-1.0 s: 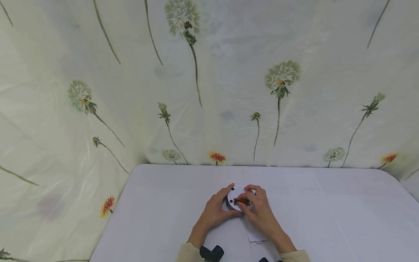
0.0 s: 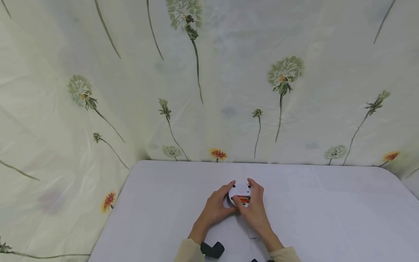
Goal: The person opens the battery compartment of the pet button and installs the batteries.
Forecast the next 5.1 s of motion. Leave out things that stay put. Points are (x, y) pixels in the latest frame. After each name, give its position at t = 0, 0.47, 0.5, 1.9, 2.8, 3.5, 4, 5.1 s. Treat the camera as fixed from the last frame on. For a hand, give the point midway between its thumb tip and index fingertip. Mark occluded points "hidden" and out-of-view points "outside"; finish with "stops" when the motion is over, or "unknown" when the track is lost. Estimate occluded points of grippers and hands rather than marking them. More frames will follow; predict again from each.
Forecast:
right hand: (248, 186) (248, 186) (248, 186) (249, 187) (249, 191) (244, 199) (244, 199) (250, 191)

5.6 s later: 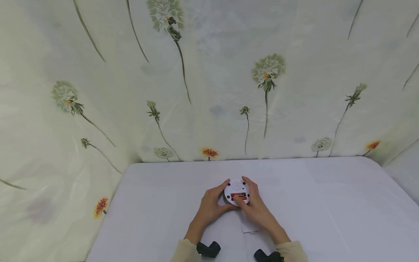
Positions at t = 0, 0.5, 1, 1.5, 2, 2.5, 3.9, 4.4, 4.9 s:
white battery cover: (249, 227) (249, 227) (249, 227) (250, 219) (249, 208) (243, 201) (240, 195) stops
right hand: (246, 184) (259, 199) (258, 224) (258, 217) (257, 208) (253, 201) (249, 196) stops

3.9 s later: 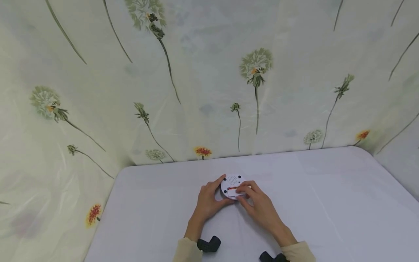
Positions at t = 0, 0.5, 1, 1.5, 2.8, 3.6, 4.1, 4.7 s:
white battery cover: (235, 193) (235, 192) (234, 190) (235, 190) (236, 191) (236, 192) (231, 183) hidden
right hand: (244, 193) (244, 192) (243, 192) (244, 189) (247, 181) (246, 182) (250, 182) (247, 185)

